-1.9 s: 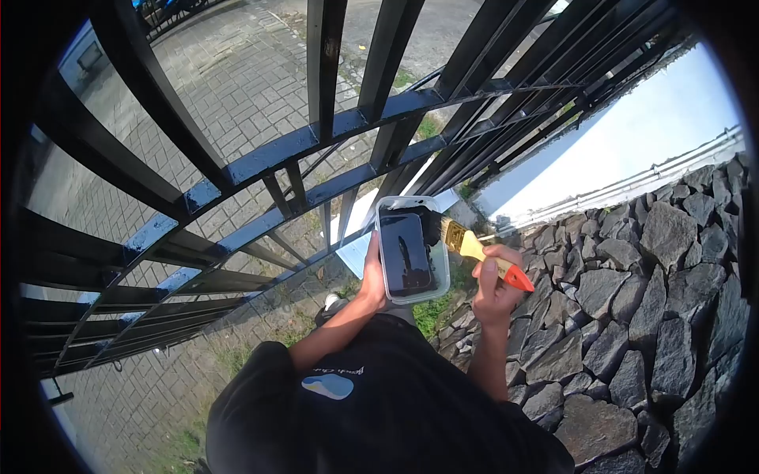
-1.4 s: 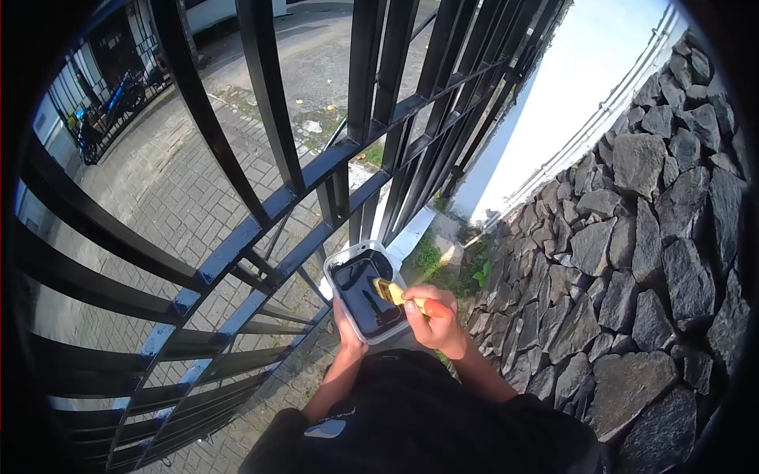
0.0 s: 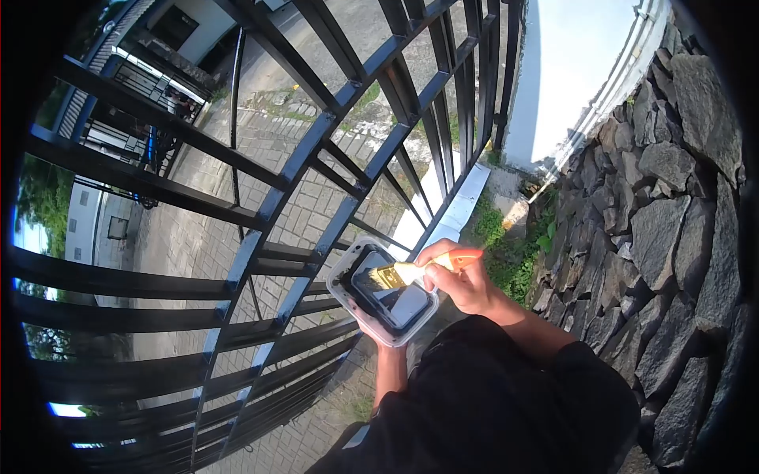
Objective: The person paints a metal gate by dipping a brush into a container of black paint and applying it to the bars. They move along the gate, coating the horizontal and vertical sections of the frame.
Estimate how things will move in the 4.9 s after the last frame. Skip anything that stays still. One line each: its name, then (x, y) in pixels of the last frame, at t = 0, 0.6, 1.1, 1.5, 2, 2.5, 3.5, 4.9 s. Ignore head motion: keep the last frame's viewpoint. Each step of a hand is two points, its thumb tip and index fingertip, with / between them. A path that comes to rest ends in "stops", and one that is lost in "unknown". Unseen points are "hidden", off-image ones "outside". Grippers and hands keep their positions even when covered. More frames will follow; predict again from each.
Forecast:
wooden paintbrush with orange tip: (415, 271) (441, 145) (445, 92) (440, 86) (438, 95) stops
clear plastic container of black paint: (382, 292) (389, 300) (391, 297) (395, 300) (397, 299) (402, 297) stops
left hand: (351, 301)/(364, 279) (359, 294)/(372, 282) (364, 293)/(374, 282) (377, 299)/(364, 288) (373, 294)/(372, 285) (382, 293)/(376, 285) (376, 279)/(395, 271) (376, 287)/(384, 279)
right hand: (429, 269)/(421, 265) (472, 139)/(454, 137) (462, 108)/(456, 93) (453, 100)/(446, 87) (447, 110)/(444, 98) (444, 110)/(443, 99) (440, 108)/(441, 98) (439, 107)/(442, 94)

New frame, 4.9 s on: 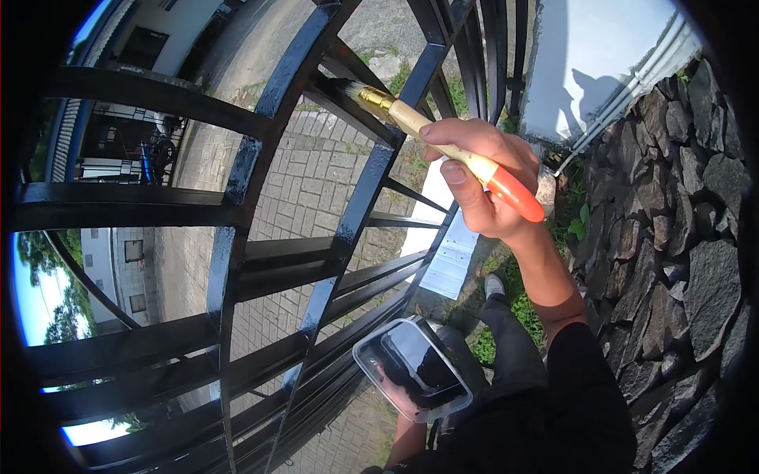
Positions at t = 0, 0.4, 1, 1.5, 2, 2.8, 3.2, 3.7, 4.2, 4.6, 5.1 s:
wooden paintbrush with orange tip: (419, 124) (417, 129) (411, 135) (416, 143) (403, 138) (416, 150) (427, 150) (430, 139) (428, 146) (435, 152) (433, 149)
right hand: (429, 161)/(433, 135) (427, 165)/(430, 141) (423, 171)/(425, 154) (420, 179)/(428, 165) (405, 178)/(414, 164) (418, 182)/(426, 166) (430, 179)/(435, 163) (432, 175)/(438, 159) (441, 180)/(436, 155) (444, 186)/(444, 171) (443, 188)/(444, 171)

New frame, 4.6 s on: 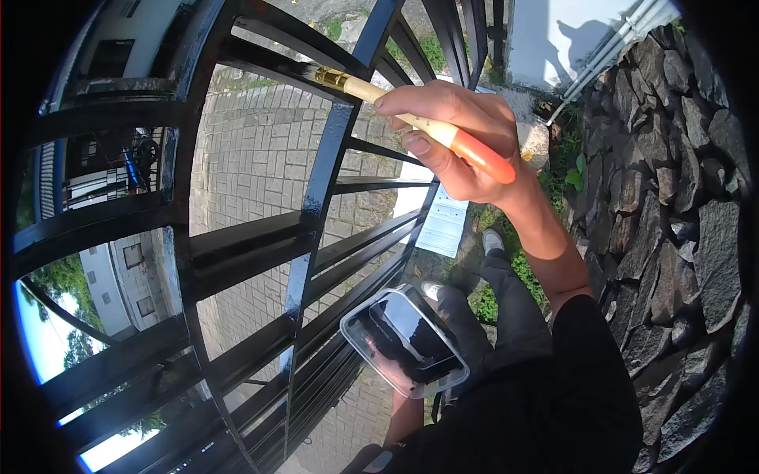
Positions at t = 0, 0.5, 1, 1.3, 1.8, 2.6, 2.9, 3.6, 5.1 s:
wooden paintbrush with orange tip: (378, 97) (374, 95) (373, 96) (396, 104) (401, 103) (411, 116) (393, 109) (377, 112) (403, 105)
left hand: (380, 336)/(383, 318) (375, 342)/(382, 318) (370, 339)/(384, 321) (367, 338)/(382, 319) (365, 335)/(384, 315) (371, 331)/(387, 319) (373, 330)/(384, 316) (368, 335)/(384, 315) (379, 338)/(383, 324)
right hand: (397, 139)/(390, 119) (395, 141)/(390, 119) (403, 138)/(389, 106) (416, 134)/(409, 111) (421, 136)/(414, 114) (426, 141)/(419, 123) (412, 145)/(406, 121) (397, 154)/(387, 133) (417, 135)/(414, 119)

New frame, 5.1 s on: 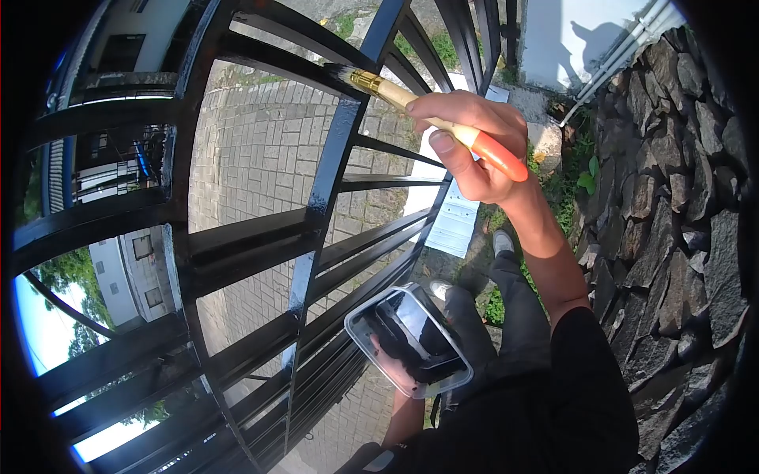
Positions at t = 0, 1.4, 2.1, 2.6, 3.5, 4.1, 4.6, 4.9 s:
wooden paintbrush with orange tip: (408, 101) (392, 94) (360, 48) (342, 53) (337, 40) (341, 32) (348, 37) (335, 66)
clear plastic container of black paint: (409, 341) (406, 344) (401, 349) (395, 352) (390, 356) (393, 355) stops
left hand: (383, 339)/(387, 325) (368, 337)/(386, 324) (362, 343)/(377, 329) (367, 348)/(371, 335) (352, 350)/(369, 337) stops
right hand: (423, 133)/(420, 116) (406, 154)/(407, 117) (458, 39)/(391, 28) (429, 38)/(370, 40) (415, 33)/(359, 32) (423, 28)/(365, 23) (426, 30)/(372, 26) (417, 43)/(362, 43)

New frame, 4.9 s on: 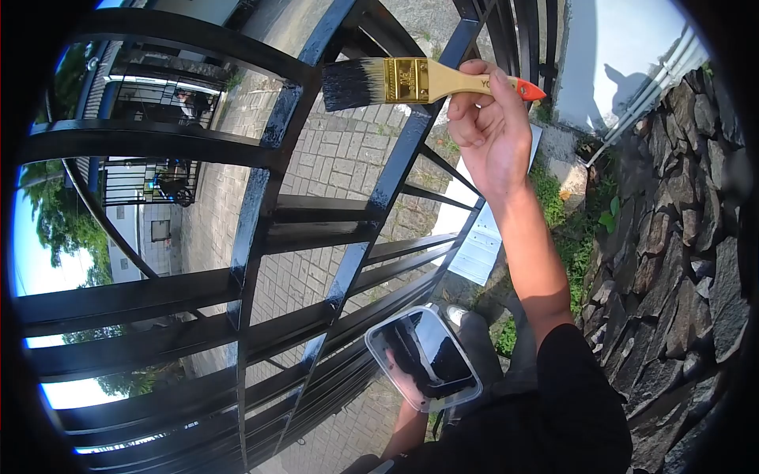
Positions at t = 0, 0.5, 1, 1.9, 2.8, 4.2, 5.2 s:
wooden paintbrush with orange tip: (441, 81) (453, 57) (441, 62) (451, 64) (439, 92) (393, 167) (400, 176)
clear plastic container of black paint: (423, 358) (422, 357) (420, 357) (418, 358) (413, 363) (375, 382) (376, 383)
left hand: (383, 351)/(400, 335) (380, 351)/(399, 338) (379, 349)/(398, 334) (376, 350)/(394, 334) (371, 356)/(391, 342) (343, 373)/(361, 361) (348, 372)/(361, 364)
right hand: (504, 77)/(463, 68) (510, 63)/(471, 53) (496, 60)/(456, 55) (509, 68)/(470, 58) (495, 109)/(460, 83) (455, 199)/(422, 167) (454, 193)/(421, 169)

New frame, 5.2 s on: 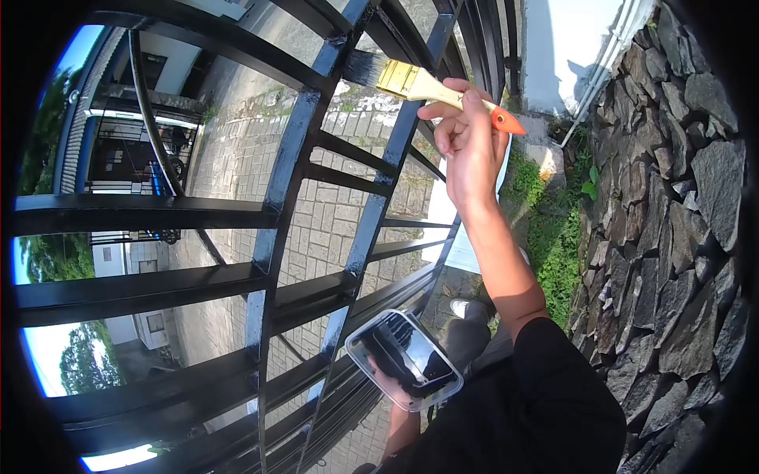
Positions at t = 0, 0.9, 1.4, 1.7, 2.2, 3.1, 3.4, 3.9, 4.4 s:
wooden paintbrush with orange tip: (431, 89) (422, 97) (399, 124) (441, 67) (408, 133) (397, 163) (379, 198) (388, 190) (366, 232)
clear plastic container of black paint: (404, 360) (417, 378) (418, 384) (421, 384) (413, 384) (405, 383) (401, 380) (397, 381) (394, 383)
left hand: (372, 353)/(385, 342) (386, 386)/(393, 364) (387, 398)/(399, 374) (390, 398)/(400, 375) (381, 399)/(394, 372) (374, 392)/(385, 363) (370, 391)/(380, 364) (366, 392)/(376, 366) (364, 391)/(377, 365)
right hand: (473, 92)/(444, 85) (468, 96)/(439, 90) (442, 104)/(412, 110) (484, 69)/(455, 61) (452, 135)/(426, 127) (439, 167)/(413, 157) (426, 199)/(398, 189) (436, 193)/(407, 186) (416, 235)/(387, 222)

